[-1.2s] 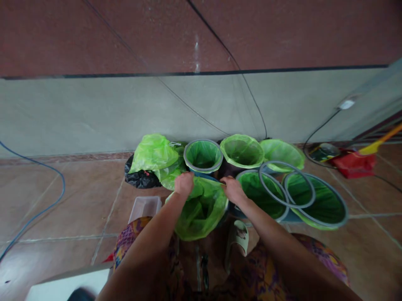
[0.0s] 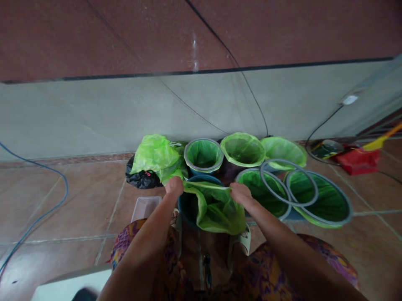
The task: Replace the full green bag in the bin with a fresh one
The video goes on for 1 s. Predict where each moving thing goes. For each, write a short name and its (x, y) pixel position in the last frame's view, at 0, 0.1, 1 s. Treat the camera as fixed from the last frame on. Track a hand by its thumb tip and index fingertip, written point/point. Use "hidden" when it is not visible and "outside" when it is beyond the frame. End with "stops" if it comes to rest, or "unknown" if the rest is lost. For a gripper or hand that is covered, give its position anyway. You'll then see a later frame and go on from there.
green plastic bin liner: (215, 207) (216, 207) (203, 206)
right hand: (231, 192)/(230, 191) (223, 193)/(222, 182) (212, 181)/(212, 185)

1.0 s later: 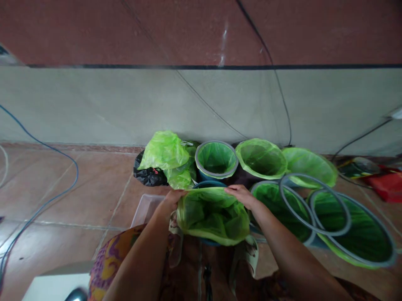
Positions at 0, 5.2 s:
left hand: (191, 193)/(191, 194) (198, 225)/(191, 217)

